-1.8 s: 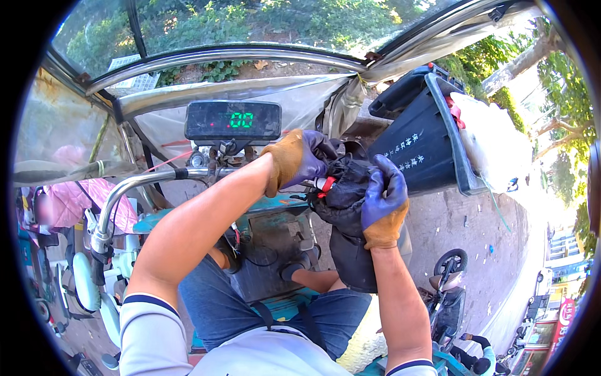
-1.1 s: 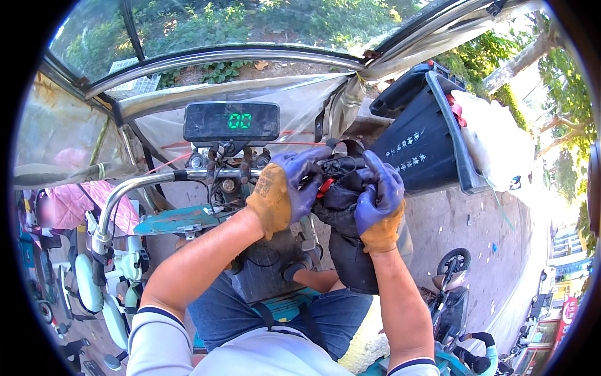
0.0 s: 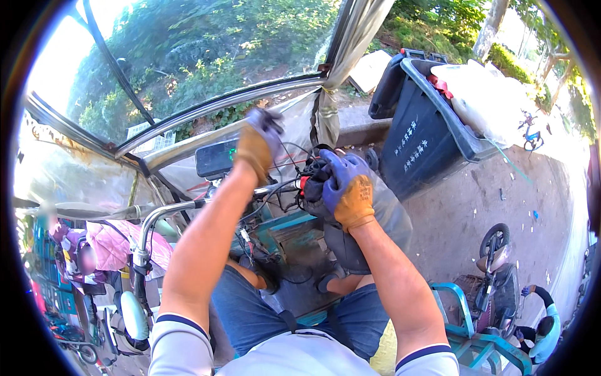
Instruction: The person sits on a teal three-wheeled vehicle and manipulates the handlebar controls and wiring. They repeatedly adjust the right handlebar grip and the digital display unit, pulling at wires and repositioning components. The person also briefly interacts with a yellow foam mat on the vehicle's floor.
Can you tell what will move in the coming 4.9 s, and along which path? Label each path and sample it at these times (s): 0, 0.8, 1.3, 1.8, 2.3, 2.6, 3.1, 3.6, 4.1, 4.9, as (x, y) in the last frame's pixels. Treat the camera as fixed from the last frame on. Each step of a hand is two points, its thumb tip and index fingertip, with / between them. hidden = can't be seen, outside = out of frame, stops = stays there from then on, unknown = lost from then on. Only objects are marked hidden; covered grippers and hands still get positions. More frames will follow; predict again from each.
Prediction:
black fabric handlebar mitt: (349, 214) (345, 209) (355, 211) (336, 208) (344, 206) (335, 210) (341, 207) (348, 209) (353, 209) (355, 205)
black throttle cable with white connector: (286, 162) hidden hidden (242, 207) (242, 207) (242, 207) hidden hidden hidden hidden
left hand: (269, 127)/(275, 115) (310, 181)/(319, 161) (293, 162)/(291, 148) (307, 189)/(299, 159) (308, 187)/(302, 156) (305, 185)/(303, 154) (277, 175)/(280, 148) (254, 149)/(256, 140) (244, 144)/(250, 141) (262, 158)/(274, 152)
right hand: (332, 178)/(321, 151) (351, 166)/(352, 141) (329, 171)/(317, 160) (333, 151)/(311, 127) (349, 157)/(331, 146) (355, 165)/(331, 138) (333, 199)/(354, 171) (322, 196)/(342, 170) (327, 193)/(339, 174) (333, 192)/(343, 176)

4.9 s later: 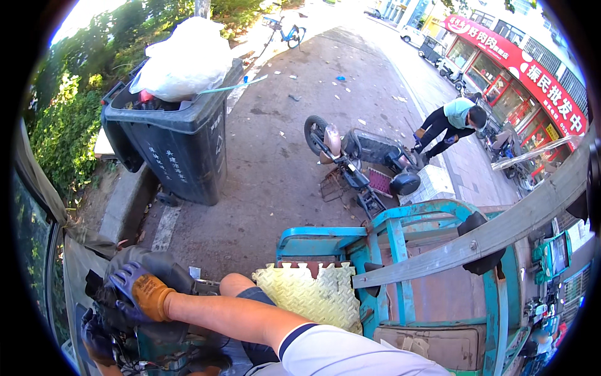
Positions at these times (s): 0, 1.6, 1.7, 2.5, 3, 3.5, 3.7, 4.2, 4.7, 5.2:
black fabric handlebar mitt: (141, 290) (140, 293) (140, 293) (140, 293) (140, 293) (139, 293) (140, 293) (141, 292) (143, 292) (134, 305)
left hand: (91, 321)/(91, 308) (102, 327)/(99, 314) (102, 327)/(99, 314) (102, 328)/(100, 314) (102, 326)/(97, 313) (102, 328)/(99, 314) (103, 327)/(98, 315) (104, 323)/(98, 314) (98, 324)/(92, 315) (108, 338)/(105, 326)

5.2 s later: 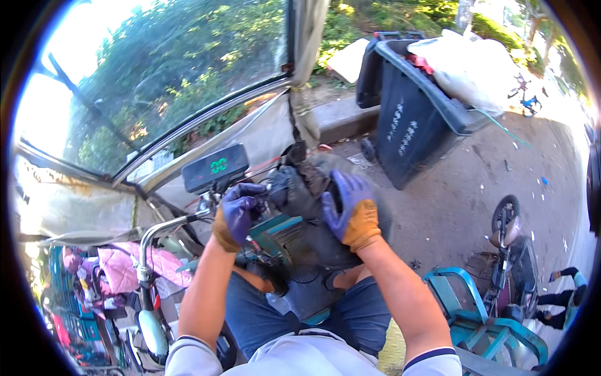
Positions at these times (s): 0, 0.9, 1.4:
left hand: (253, 198)/(261, 188) (295, 222)/(279, 199) (322, 237)/(316, 217)
right hand: (326, 196)/(337, 172) (304, 194)/(304, 172) (305, 208)/(298, 180)

